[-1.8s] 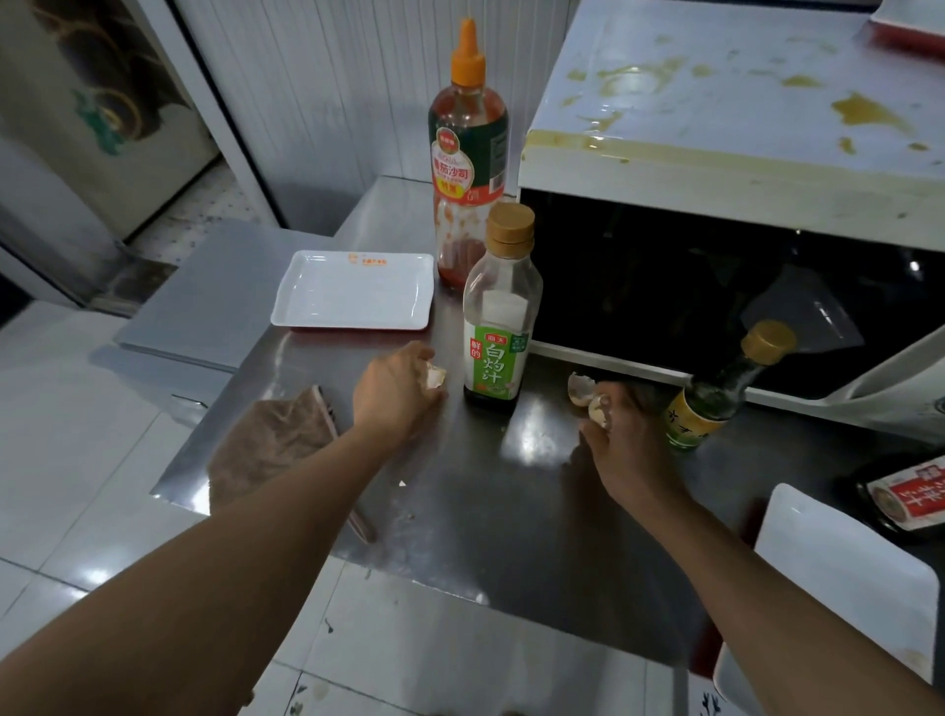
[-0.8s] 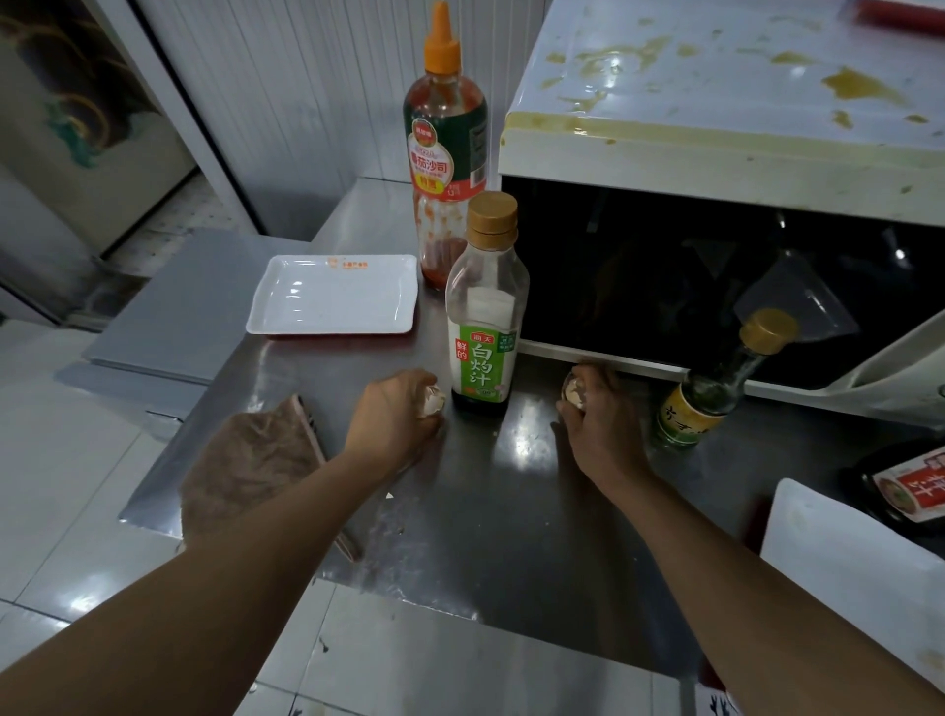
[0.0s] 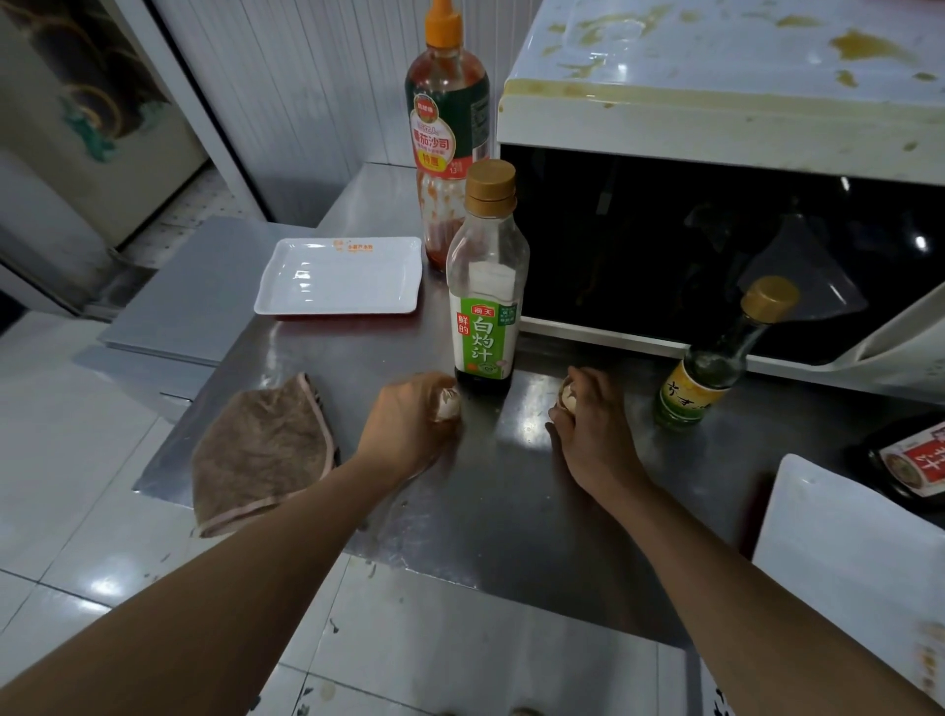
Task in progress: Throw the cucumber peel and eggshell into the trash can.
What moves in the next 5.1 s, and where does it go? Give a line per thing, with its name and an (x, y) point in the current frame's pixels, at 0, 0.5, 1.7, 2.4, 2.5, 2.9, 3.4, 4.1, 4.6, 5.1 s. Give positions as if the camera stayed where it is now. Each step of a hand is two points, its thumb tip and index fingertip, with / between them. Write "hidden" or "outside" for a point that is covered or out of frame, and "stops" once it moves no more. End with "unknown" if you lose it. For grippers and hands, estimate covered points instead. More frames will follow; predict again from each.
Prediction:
crushed eggshell pieces: (447, 403) (451, 406) (537, 375) outside hidden hidden hidden hidden hidden hidden
broken eggshell halves: (569, 396) (563, 400) (719, 415) hidden hidden hidden hidden hidden hidden hidden
left hand: (456, 416)/(453, 379) (462, 422)/(457, 381) (548, 409)/(554, 316) outside unknown
right hand: (553, 410)/(568, 367) (556, 414)/(562, 368) (701, 443)/(706, 353) unknown

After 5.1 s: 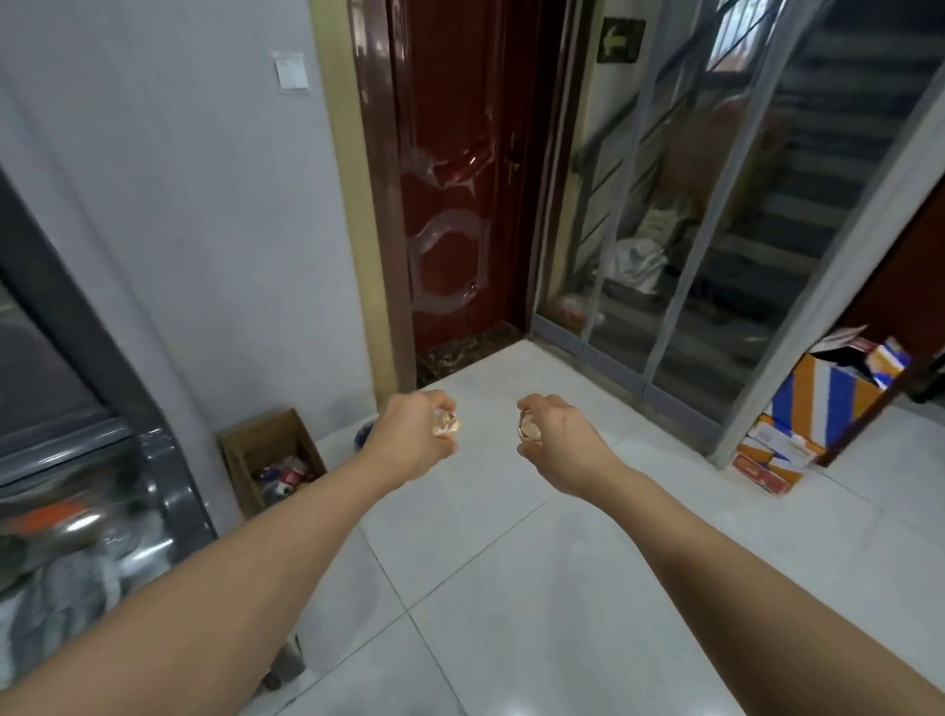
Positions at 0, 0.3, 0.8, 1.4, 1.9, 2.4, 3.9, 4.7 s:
crushed eggshell pieces: (444, 424) (468, 373) (459, 282) (442, 264) (413, 285) (375, 305) (386, 439) hidden
broken eggshell halves: (529, 427) (538, 371) (501, 278) (471, 249) (431, 267) (387, 289) (389, 431) hidden
left hand: (453, 440)/(454, 406) (476, 381)/(473, 355) (469, 291)/(462, 275) (453, 269)/(439, 261) (423, 285)/(404, 280) (382, 301)/(365, 302) (393, 438)/(378, 439) (384, 392)/(365, 396)
right hand: (521, 440)/(523, 403) (530, 374)/(527, 349) (499, 286)/(493, 268) (477, 255)/(464, 246) (435, 270)/(421, 265) (392, 292)/(381, 291) (396, 434)/(381, 433) (398, 382)/(379, 385)

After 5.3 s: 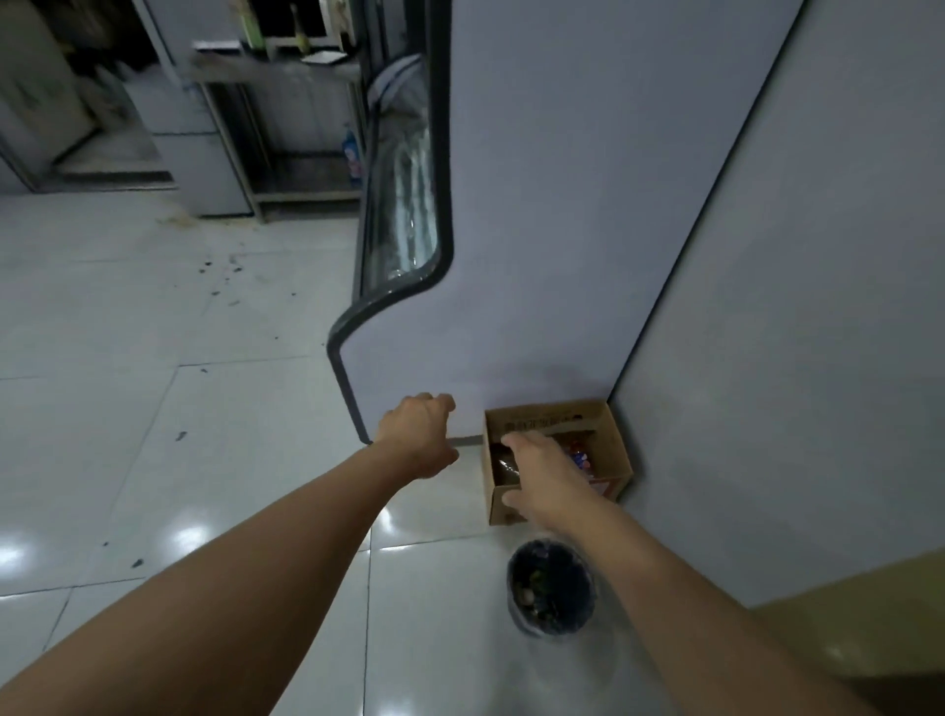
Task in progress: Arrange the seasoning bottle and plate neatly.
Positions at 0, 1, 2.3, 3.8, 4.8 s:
left hand: (452, 444)/(446, 395) outside outside (135, 0)/outside outside
right hand: (501, 487)/(497, 433) (19, 358)/(44, 266) (10, 110)/(26, 69) (152, 4)/outside outside

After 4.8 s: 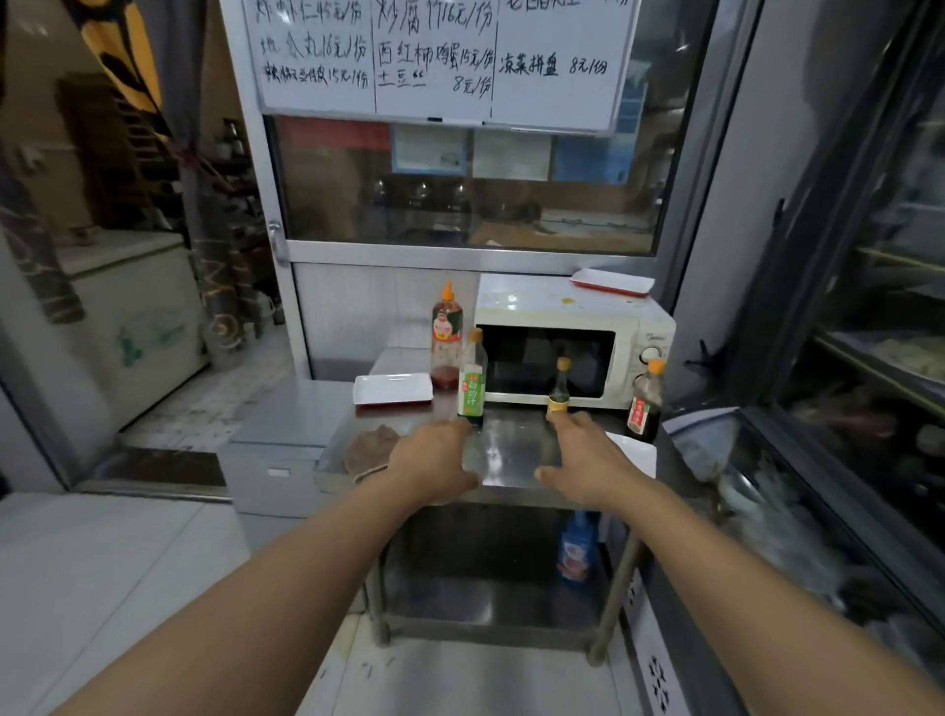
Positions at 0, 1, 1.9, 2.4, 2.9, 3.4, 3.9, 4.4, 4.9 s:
small green bottle with yellow label: (560, 393) (560, 393) (562, 392) (557, 391) (515, 361) (385, 342) (290, 335) (309, 310) (332, 306)
dark sauce bottle with red label and orange cap: (645, 402) (645, 402) (645, 396) (634, 385) (576, 349) (459, 328) (376, 315) (373, 299) (378, 300)
left hand: (481, 469)/(471, 420) (559, 393)/(554, 372) (564, 388)/(556, 386) (560, 385)/(553, 380) (517, 351)/(509, 347) (386, 334)/(375, 335) (295, 323)/(285, 325) (314, 302)/(303, 301) (337, 301)/(331, 300)
right hand: (535, 464)/(546, 414) (613, 396)/(634, 373) (637, 397)/(658, 385) (624, 387)/(645, 372) (565, 351)/(585, 332) (448, 327)/(469, 306) (367, 309)/(389, 287) (368, 296)/(384, 279) (376, 302)/(396, 285)

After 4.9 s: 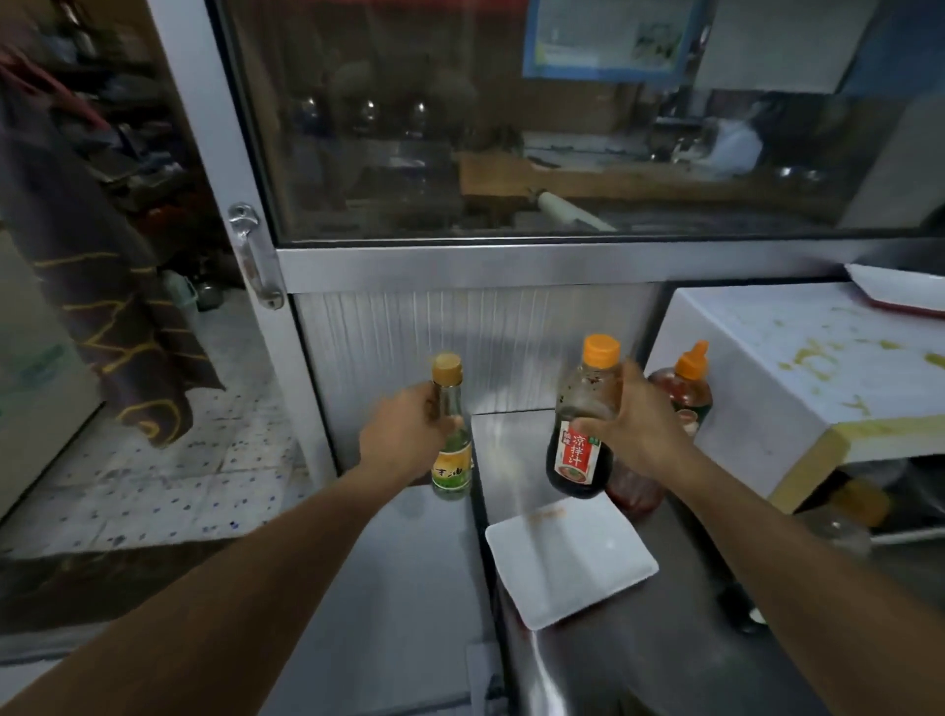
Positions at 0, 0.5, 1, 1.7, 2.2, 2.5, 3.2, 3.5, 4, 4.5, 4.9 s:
small green bottle with yellow label: (450, 430) (469, 398) (500, 381) (502, 383) (508, 386) (521, 383) (527, 382) (542, 379) (586, 376) stops
dark sauce bottle with red label and orange cap: (585, 419) (571, 398) (570, 379) (576, 391) (585, 391) (602, 383) (624, 374) stops
left hand: (459, 414)/(447, 415) (479, 385)/(472, 382) (505, 373)/(499, 369) (510, 376)/(503, 371) (514, 381)/(512, 371) (527, 376)/(526, 366) (532, 377)/(531, 369) (548, 374)/(547, 365) (594, 371)/(584, 366) (596, 383)/(585, 369) (587, 402)/(574, 382)
right hand: (571, 419)/(599, 367) (569, 404)/(590, 372) (570, 387)/(586, 363) (569, 402)/(603, 382) (551, 415)/(602, 422) (573, 409)/(613, 409) (599, 403)/(633, 400) (583, 414)/(622, 404) (553, 455)/(581, 424) (549, 465)/(578, 437) (552, 468)/(573, 442)

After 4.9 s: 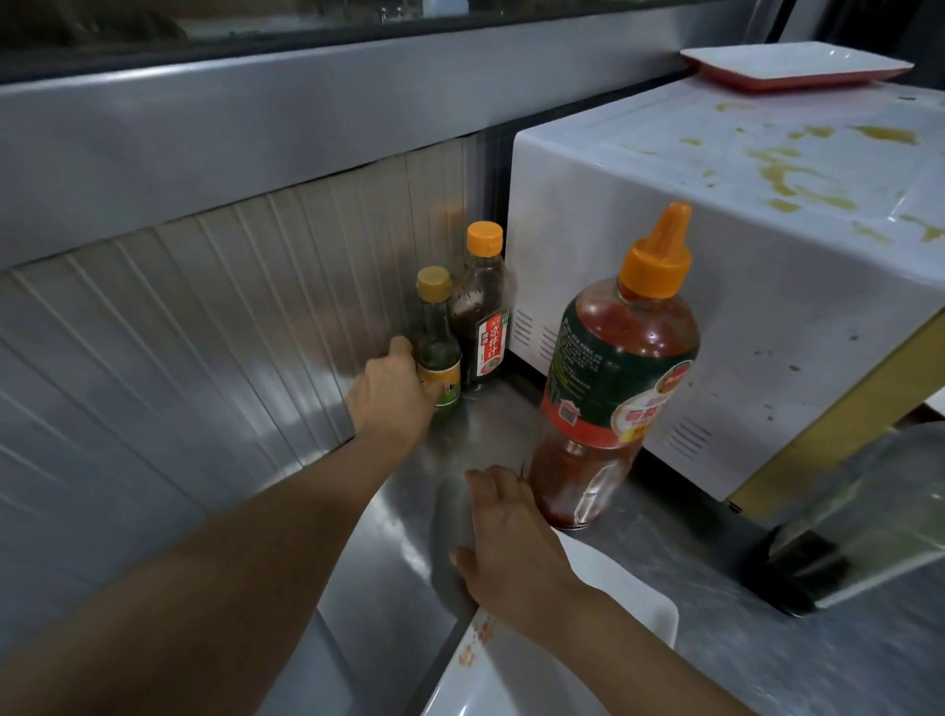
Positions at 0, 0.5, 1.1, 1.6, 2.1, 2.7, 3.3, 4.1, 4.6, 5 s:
large ketchup squeeze bottle: (610, 381) (610, 381) (610, 381) (610, 381) (612, 395) (608, 387) (365, 338) (82, 440) (112, 419) (152, 392)
clear sauce bottle with green label and gold cap: (864, 524) (864, 524) (864, 524) (864, 524) (864, 524) (913, 477) (755, 421) (410, 374) (401, 366) (408, 342)
left hand: (446, 379)/(412, 357) (442, 384)/(408, 364) (451, 495)/(411, 420) (597, 571)/(521, 455) (637, 478)/(530, 374) (647, 417)/(550, 347) (463, 381)/(309, 276) (196, 461)/(56, 393) (218, 445)/(87, 374) (241, 429)/(125, 353)
right hand: (449, 534)/(459, 465) (452, 540)/(465, 467) (504, 620)/(532, 496) (835, 713)/(902, 583) (884, 553)/outside (877, 496)/outside (699, 437)/(834, 371) (369, 382)/(433, 335) (368, 448)/(427, 381) (381, 446)/(433, 401)

